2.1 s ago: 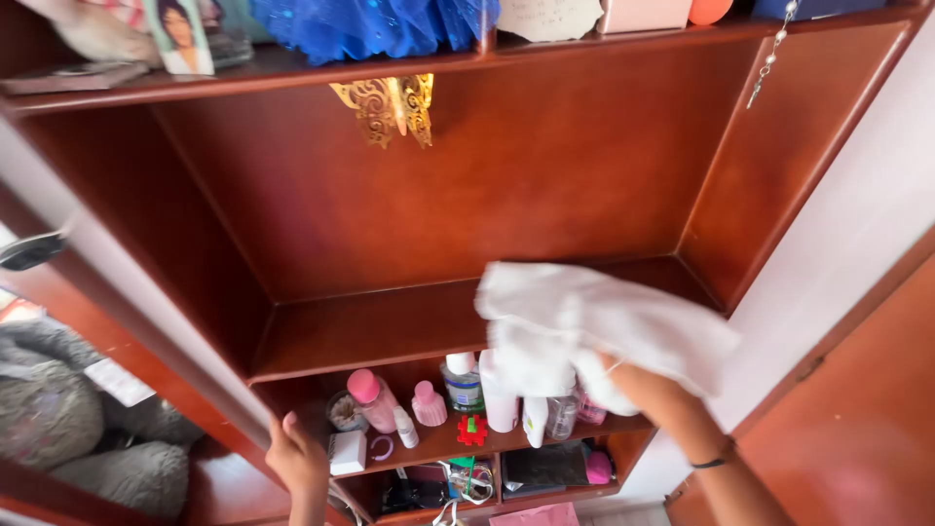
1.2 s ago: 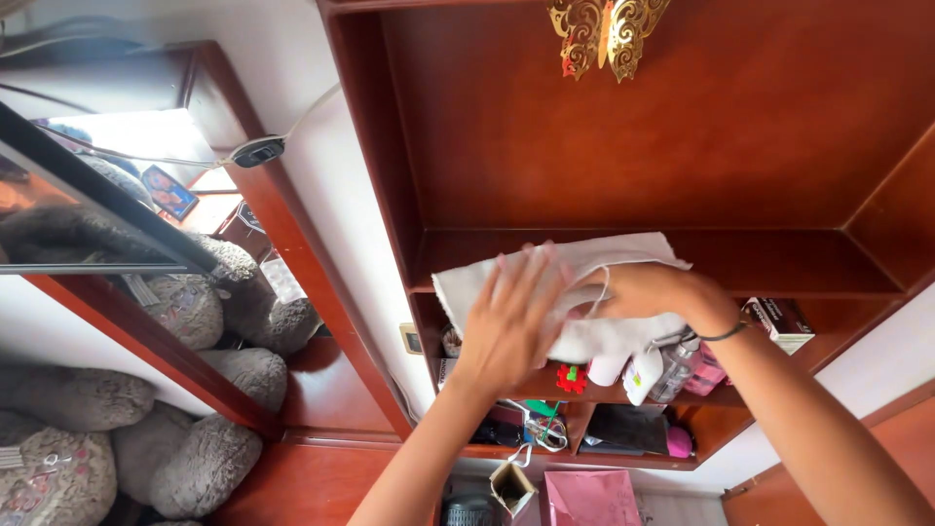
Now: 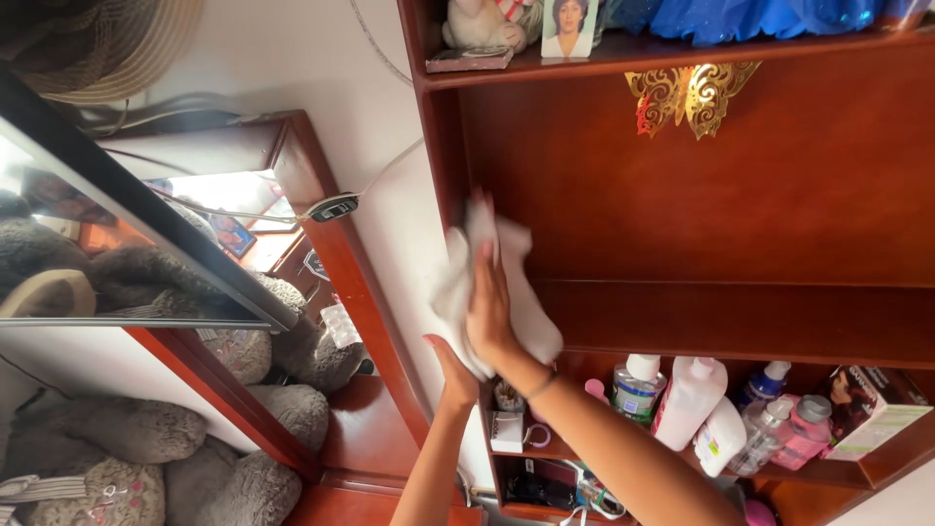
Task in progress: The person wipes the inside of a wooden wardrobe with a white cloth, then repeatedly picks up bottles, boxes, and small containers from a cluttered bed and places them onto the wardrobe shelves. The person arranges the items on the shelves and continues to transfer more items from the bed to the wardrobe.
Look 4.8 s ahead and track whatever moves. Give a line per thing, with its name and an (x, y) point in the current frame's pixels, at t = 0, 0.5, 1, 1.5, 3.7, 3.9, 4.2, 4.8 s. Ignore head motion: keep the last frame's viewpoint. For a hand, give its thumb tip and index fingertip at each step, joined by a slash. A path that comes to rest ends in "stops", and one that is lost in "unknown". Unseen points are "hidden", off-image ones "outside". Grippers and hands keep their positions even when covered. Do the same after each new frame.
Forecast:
white cloth: (494, 292) (523, 225) (554, 177) (505, 218) (901, 356) (904, 366) (743, 346) (874, 374)
left hand: (428, 336)/(472, 290) (406, 341)/(446, 277) (456, 313)/(449, 281) (444, 325)/(463, 332) unknown
right hand: (479, 276)/(484, 246) (477, 223)/(464, 183) (504, 172)/(506, 110) (484, 218)/(458, 166) (863, 305)/outside (879, 316)/(922, 301) (727, 348)/(726, 340) (865, 339)/(863, 317)

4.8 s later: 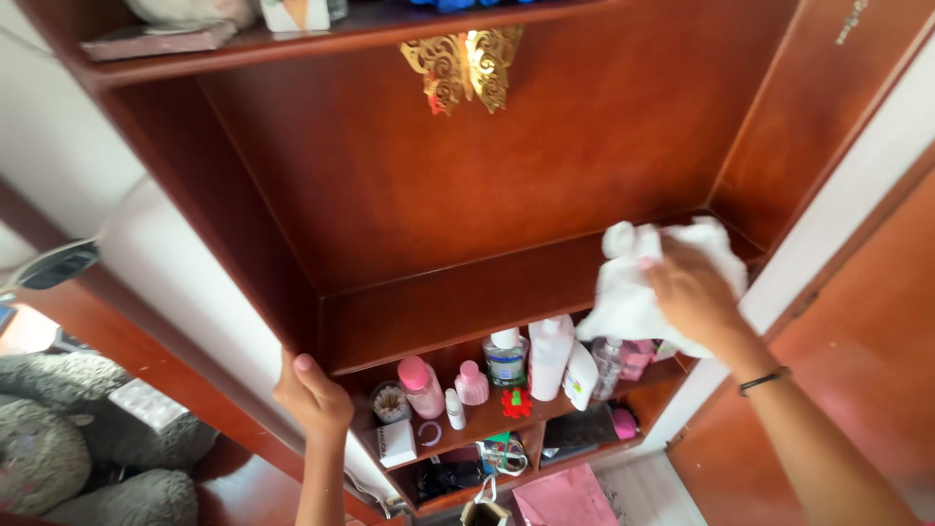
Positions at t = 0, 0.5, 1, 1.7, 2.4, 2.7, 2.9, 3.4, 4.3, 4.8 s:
white cloth: (660, 285) (644, 270) (705, 73) (484, 210) (288, 159) (292, 229) (321, 317) (502, 293) (474, 294) (355, 272)
left hand: (298, 361)/(291, 319) (297, 366)/(293, 320) (301, 364)/(299, 329) (300, 368)/(296, 322) (300, 368)/(288, 324) (303, 406)/(290, 330) (307, 421)/(292, 335) (310, 360)/(295, 353) (298, 400)/(309, 360) (297, 487)/(321, 441)
right hand: (648, 259)/(645, 240) (574, 281)/(621, 243) (653, 80)/(704, 10) (451, 237)/(406, 235) (255, 171)/(240, 149) (293, 276)/(261, 265) (306, 363)/(283, 335) (489, 306)/(488, 302) (445, 327)/(457, 305) (345, 321)/(310, 290)

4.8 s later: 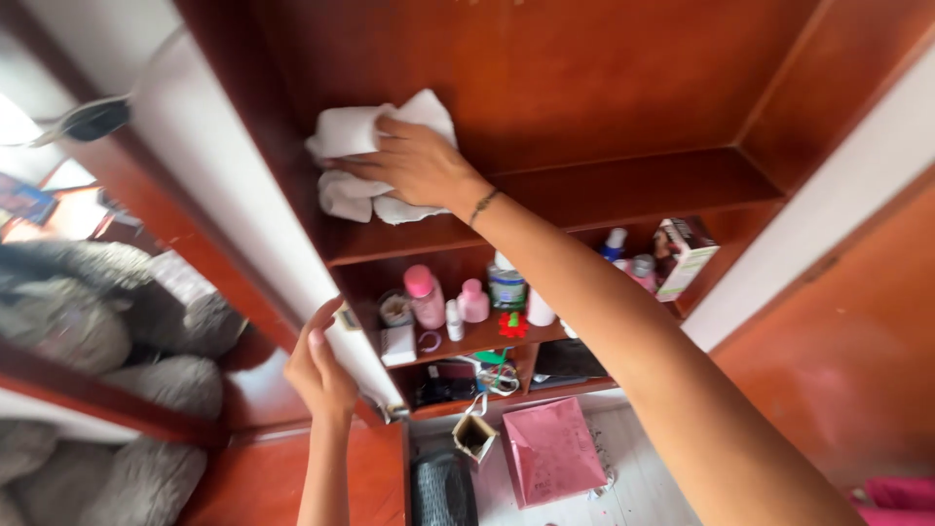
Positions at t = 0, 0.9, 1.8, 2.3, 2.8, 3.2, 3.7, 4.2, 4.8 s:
white cloth: (380, 158) (800, 64) (370, 269) outside outside outside outside stops
left hand: (310, 332)/(334, 302) (304, 366)/(340, 348) outside outside outside outside outside outside outside
right hand: (366, 195)/(335, 161) (802, 61)/(811, 2) (346, 278)/(358, 277) outside outside outside outside outside outside

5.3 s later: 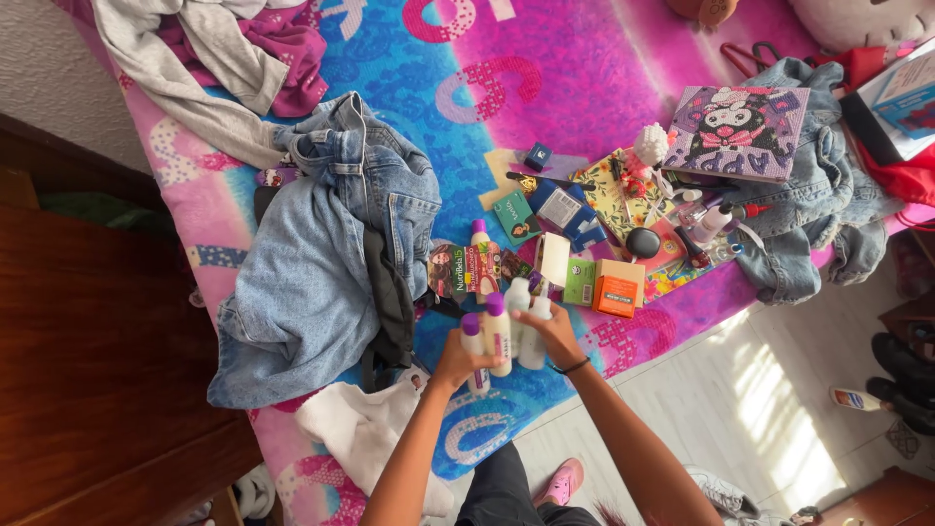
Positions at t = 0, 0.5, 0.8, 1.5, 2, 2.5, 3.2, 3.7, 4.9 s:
white bottle with purple cap and purple label: (475, 355) (518, 421) outside outside hidden hidden hidden hidden hidden
cream bottle with purple cap and pink label: (497, 335) (552, 392) outside outside hidden hidden hidden hidden hidden
pale green bottle with white cap: (517, 313) (624, 349) outside outside hidden hidden hidden hidden hidden
translucent applicator bottle with nozzle: (535, 333) (643, 349) outside outside hidden hidden hidden hidden hidden
left hand: (508, 367)/(496, 338) (533, 391)/(530, 354) (690, 471)/(705, 415) outside unknown
right hand: (508, 315)/(519, 302) (648, 324)/(612, 309) (845, 522)/(814, 466) outside unknown

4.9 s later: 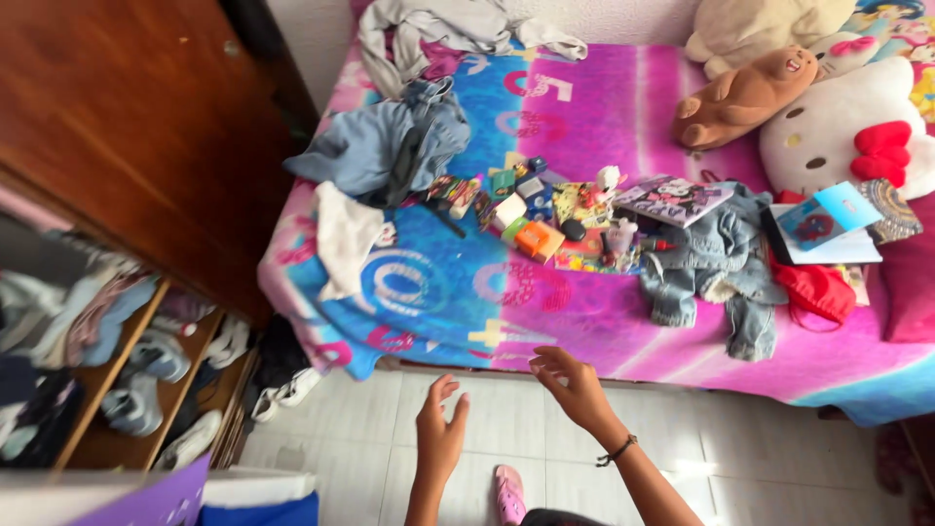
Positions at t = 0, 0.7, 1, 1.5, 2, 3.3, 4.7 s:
green and red NutriBela sachet: (451, 193) (481, 250) (492, 228) (491, 243) (511, 258) hidden hidden
purple hair product sachet: hidden (508, 268) (542, 270) (534, 281) (574, 305) hidden hidden
cream bottle with purple cap: hidden (500, 271) (508, 269) (496, 318) (516, 316) hidden hidden
left hand: (465, 397)/(455, 379) (498, 277)/(479, 282) (510, 286)/(472, 274) (494, 319)/(496, 312) (511, 354)/(519, 341) unknown
right hand: (535, 371)/(534, 353) (507, 285)/(524, 259) (540, 280)/(546, 284) (532, 281)/(542, 286) (576, 314)/(576, 325) unknown

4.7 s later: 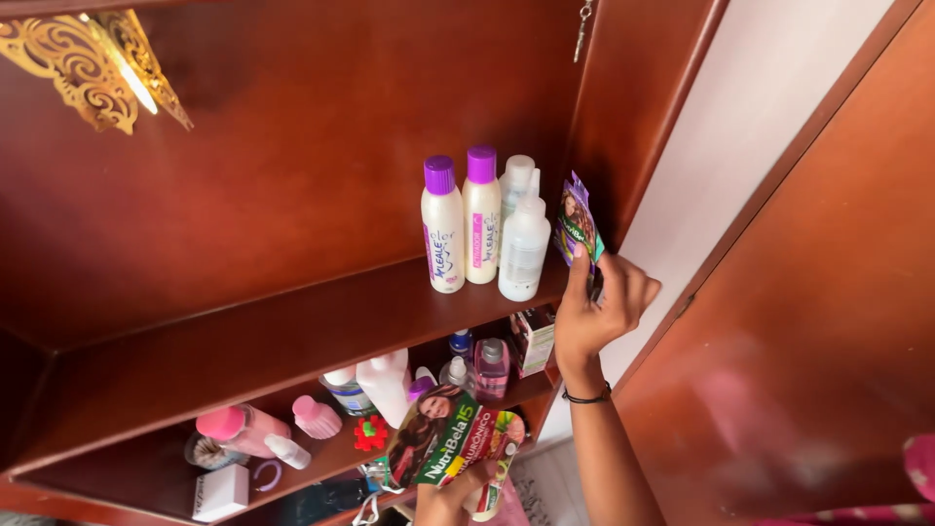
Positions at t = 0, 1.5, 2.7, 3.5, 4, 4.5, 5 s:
white bottle with purple cap and purple label: (443, 226) (443, 226) (443, 226) (443, 226) (443, 226) (469, 184) (473, 191)
cream bottle with purple cap and pink label: (482, 216) (482, 216) (482, 216) (482, 216) (482, 216) (518, 164) (523, 163)
pale green bottle with white cap: (514, 193) (514, 193) (514, 193) (514, 193) (514, 193) (547, 174) (548, 174)
green and red NutriBela sachet: (456, 443) (474, 414) (572, 229) (566, 219) (568, 215) (570, 204) (571, 218)
purple hair product sachet: (579, 226) (562, 210) (585, 169) stops
small teal packet: (596, 270) (584, 235) hidden (588, 245) stops
cream bottle with purple cap: (456, 450) (475, 447) (462, 436) (428, 286) (470, 236) (491, 218) (498, 219)
left hand: (498, 463)/(477, 425) (511, 456)/(505, 423) (476, 459)/(488, 428) (459, 289)/(401, 240) (543, 297)/(427, 214) (553, 287)/(450, 212) (552, 298)/(451, 230)
right hand: (586, 247)/(598, 252) (550, 219)/(660, 193) (575, 243)/(591, 254) (550, 230)/(626, 240) (550, 245)/(600, 248) (552, 241)/(583, 255) (581, 277)/(628, 249)

